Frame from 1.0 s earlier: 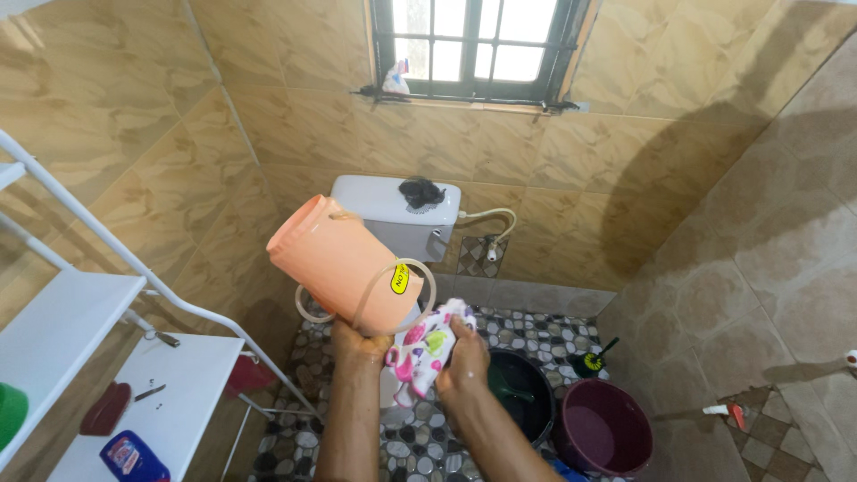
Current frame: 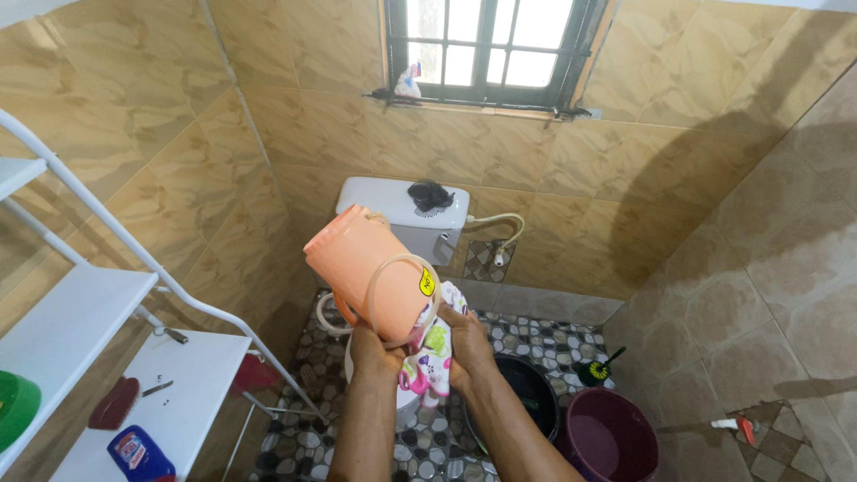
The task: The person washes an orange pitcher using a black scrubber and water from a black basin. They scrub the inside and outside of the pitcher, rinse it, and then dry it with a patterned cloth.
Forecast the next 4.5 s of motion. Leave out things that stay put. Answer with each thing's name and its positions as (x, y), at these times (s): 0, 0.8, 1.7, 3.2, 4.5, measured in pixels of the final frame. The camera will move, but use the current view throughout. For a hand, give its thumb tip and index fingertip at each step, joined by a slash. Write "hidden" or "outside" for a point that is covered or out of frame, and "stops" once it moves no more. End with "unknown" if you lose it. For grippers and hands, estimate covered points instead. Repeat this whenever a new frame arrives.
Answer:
orange plastic pitcher with rope strap: (371, 274) (379, 273) (369, 276) (350, 238) (384, 243)
white patterned cloth: (433, 348) (475, 286) (395, 326) (394, 409) (454, 346)
left hand: (365, 300)/(379, 284) (345, 311)/(348, 301) (337, 292)/(338, 272) (310, 277)/(305, 245) (334, 281)/(343, 270)
right hand: (439, 299)/(426, 293) (512, 268)/(481, 258) (406, 337)/(399, 304) (406, 377)/(399, 369) (442, 322)/(432, 309)

